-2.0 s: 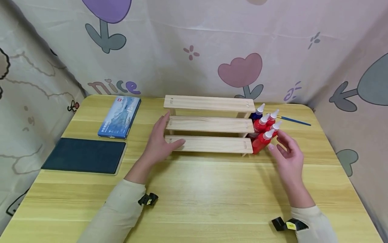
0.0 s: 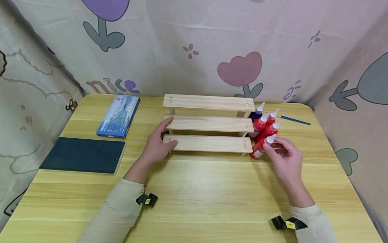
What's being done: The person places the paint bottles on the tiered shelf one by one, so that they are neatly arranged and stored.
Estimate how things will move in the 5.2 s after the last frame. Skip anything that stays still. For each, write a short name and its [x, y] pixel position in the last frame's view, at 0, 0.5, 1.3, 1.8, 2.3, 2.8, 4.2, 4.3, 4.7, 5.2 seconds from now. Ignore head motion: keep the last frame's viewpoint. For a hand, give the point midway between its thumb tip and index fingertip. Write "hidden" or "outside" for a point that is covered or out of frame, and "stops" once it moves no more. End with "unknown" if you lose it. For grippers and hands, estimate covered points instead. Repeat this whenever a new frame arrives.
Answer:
red paint bottle: [261, 148] [263, 148] [263, 148] [265, 149] [268, 151] [272, 150] [269, 128] [267, 127] [259, 120] [248, 109]
right hand: [267, 142] [266, 144] [265, 143] [267, 145] [273, 147] [277, 145] [273, 122] [272, 120] [265, 111] [254, 99]

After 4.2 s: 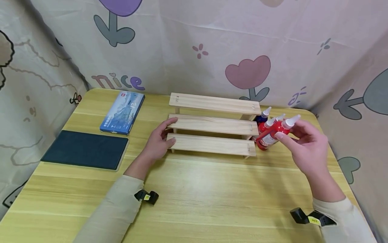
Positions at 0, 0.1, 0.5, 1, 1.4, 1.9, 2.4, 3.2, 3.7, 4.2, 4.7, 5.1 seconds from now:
red paint bottle: [276, 132] [274, 131] [267, 124] [257, 112] [245, 102] [224, 88] [203, 83] [188, 85] stops
right hand: [281, 126] [280, 124] [273, 115] [263, 102] [248, 91] [225, 78] [202, 71] [182, 74] [180, 74] [189, 76] [199, 94] [208, 112]

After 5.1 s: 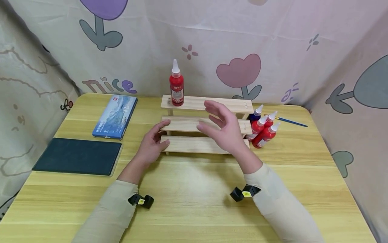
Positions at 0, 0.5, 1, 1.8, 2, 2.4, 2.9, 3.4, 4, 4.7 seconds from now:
right hand: [199, 113] [215, 132] [237, 146] [276, 145] [275, 140] [271, 133] [272, 134] [271, 135] stops

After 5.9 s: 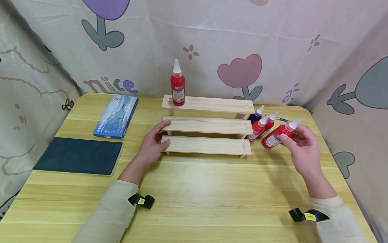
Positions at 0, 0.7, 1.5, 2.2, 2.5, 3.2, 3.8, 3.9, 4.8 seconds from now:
red paint bottle: [279, 135] [277, 115] [253, 90] [245, 92] stops
right hand: [284, 130] [282, 107] [256, 79] [246, 82] [246, 80] [277, 97] [271, 125] [267, 127] [264, 129]

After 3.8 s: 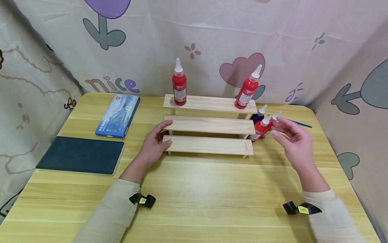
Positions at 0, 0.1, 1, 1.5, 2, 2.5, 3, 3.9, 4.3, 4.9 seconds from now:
red paint bottle: [260, 129] [260, 129] [262, 134] [262, 135] [262, 138] [262, 141] [264, 142] [273, 137] [270, 132] [251, 124]
right hand: [274, 125] [270, 127] [266, 129] [267, 131] [264, 134] [263, 135] [265, 135] [278, 129] [276, 124] [256, 114]

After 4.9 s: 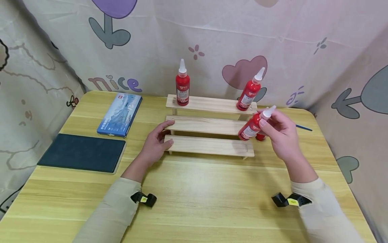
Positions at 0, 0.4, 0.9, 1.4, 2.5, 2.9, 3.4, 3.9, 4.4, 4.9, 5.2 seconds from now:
red paint bottle: [253, 126] [242, 121] [224, 116] [204, 112] [183, 113] stops
right hand: [258, 115] [246, 110] [226, 106] [203, 101] [176, 103] [176, 103] [185, 105] [199, 121] [226, 133] [254, 136] [269, 137]

